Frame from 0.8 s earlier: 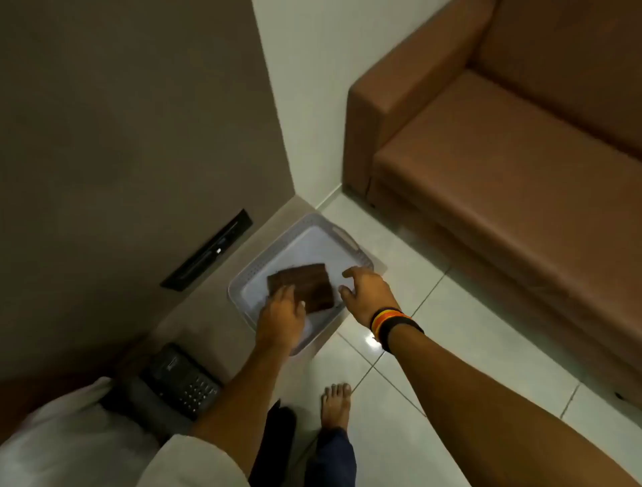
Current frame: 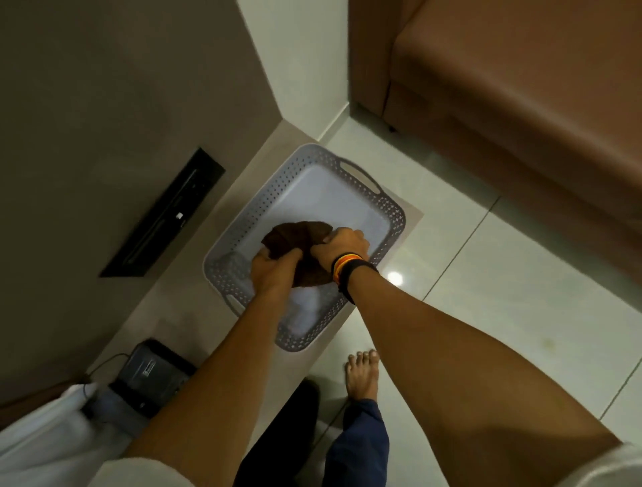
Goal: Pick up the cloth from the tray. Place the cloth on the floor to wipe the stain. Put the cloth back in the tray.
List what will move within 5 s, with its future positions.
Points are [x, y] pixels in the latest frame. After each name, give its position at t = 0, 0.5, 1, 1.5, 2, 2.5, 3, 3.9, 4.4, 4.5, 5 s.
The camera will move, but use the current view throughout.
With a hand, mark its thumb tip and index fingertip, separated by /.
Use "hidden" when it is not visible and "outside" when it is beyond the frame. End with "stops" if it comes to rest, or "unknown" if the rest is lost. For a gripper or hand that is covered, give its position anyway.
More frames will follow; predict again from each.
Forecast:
folded dark brown cloth: [300, 252] [507, 315] [577, 444] [540, 421] [527, 397] [539, 365] [553, 345] [544, 387] [488, 409] [470, 411] [474, 423]
left hand: [298, 256]/[289, 246] [497, 313]/[467, 276] [563, 446]/[544, 396] [495, 390]/[504, 328] [493, 388]/[503, 328] [490, 388]/[502, 327] [486, 386]/[499, 325] [480, 382]/[498, 325] [470, 382]/[474, 346] [468, 396]/[457, 367] [469, 412]/[458, 399]
right hand: [315, 249]/[324, 247] [524, 322]/[526, 314] [595, 461]/[600, 452] [546, 403]/[562, 428] [509, 384]/[526, 373] [522, 351]/[541, 342] [535, 331]/[557, 324] [528, 384]/[536, 366] [484, 397]/[505, 401] [478, 414]/[496, 424] [478, 428]/[485, 428]

